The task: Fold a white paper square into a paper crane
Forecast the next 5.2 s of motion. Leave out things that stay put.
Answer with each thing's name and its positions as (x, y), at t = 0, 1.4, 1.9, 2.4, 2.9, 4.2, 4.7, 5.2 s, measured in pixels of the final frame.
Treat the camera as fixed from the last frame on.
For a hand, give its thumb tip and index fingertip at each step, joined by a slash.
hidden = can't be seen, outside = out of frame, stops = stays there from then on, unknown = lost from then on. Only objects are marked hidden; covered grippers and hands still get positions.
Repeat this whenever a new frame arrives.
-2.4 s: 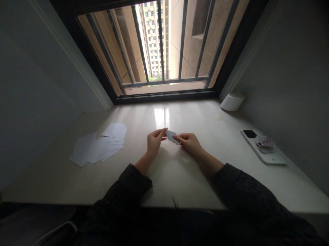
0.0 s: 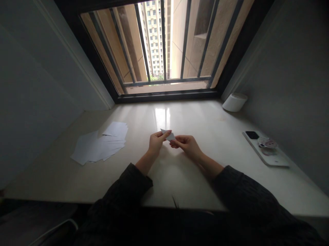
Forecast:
right hand: (172, 141)/(170, 140) (174, 138)/(172, 138) (172, 141)/(169, 140) (180, 135)/(177, 129) (175, 139)/(175, 130) (178, 134)/(176, 131) (177, 135)/(175, 130) (175, 140)/(177, 128)

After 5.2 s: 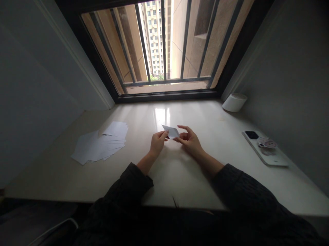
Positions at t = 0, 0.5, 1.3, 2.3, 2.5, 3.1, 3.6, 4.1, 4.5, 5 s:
folded white origami paper: (172, 132) (170, 131) (170, 131) (167, 126) (167, 127) (166, 126) (170, 132) (171, 132) (169, 131) (165, 130)
left hand: (169, 131)/(172, 134) (169, 131)/(171, 134) (168, 131)/(171, 134) (167, 127)/(166, 122) (167, 127)/(166, 124) (166, 127)/(167, 123) (171, 131)/(174, 131) (177, 139)/(177, 132) (173, 138)/(173, 128) (169, 138)/(170, 128)
right hand: (175, 140)/(177, 128) (177, 136)/(176, 135) (178, 138)/(176, 137) (172, 130)/(171, 129) (173, 130)/(172, 128) (172, 133)/(170, 131) stops

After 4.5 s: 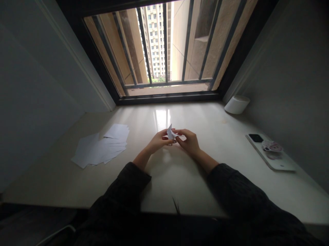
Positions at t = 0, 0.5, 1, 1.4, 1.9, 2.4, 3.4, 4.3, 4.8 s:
left hand: (176, 141)/(176, 131) (171, 141)/(172, 131) (172, 143)/(172, 134) (171, 140)/(170, 132) (169, 135)/(169, 127) (170, 135)/(169, 127) (171, 135)/(169, 129) stops

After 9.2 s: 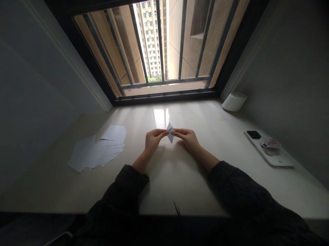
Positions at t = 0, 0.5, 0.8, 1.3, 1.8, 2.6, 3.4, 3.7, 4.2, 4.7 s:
left hand: (169, 133)/(168, 131) (171, 134)/(168, 128) (170, 133)/(171, 132) (168, 131)/(169, 133) (168, 131)/(170, 132) (167, 130)/(168, 131) (162, 128)/(167, 131) (171, 132)/(171, 136) (166, 130)/(167, 133) (168, 131)/(169, 133)
right hand: (173, 133)/(173, 129) (174, 131)/(174, 128) (174, 133)/(172, 130) (172, 133)/(171, 131) (170, 135)/(169, 135) (169, 137)/(168, 140) (168, 137)/(167, 140) (169, 137)/(168, 139) (168, 138)/(168, 140) (171, 134)/(170, 135)

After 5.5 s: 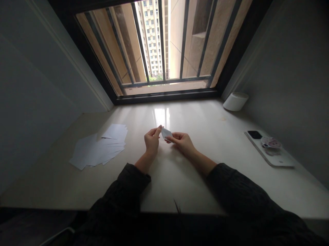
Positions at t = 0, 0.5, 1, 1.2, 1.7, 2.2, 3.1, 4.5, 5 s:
folded white origami paper: (167, 133) (164, 133) (168, 137) (170, 135) (172, 129) (174, 129) stops
left hand: (161, 127)/(163, 128) (158, 126)/(160, 126) (165, 129)/(166, 131) (167, 129)/(168, 130) (168, 130)/(169, 133) (169, 131)/(167, 126) (172, 133)/(172, 131) (171, 132)/(169, 130) (171, 132)/(169, 129)
right hand: (167, 138)/(166, 137) (166, 138)/(165, 135) (168, 138)/(170, 130) (171, 135)/(171, 133) (172, 135)/(170, 129) (173, 135)/(171, 128) (175, 130)/(174, 130) (175, 132)/(174, 128) (174, 132)/(174, 128)

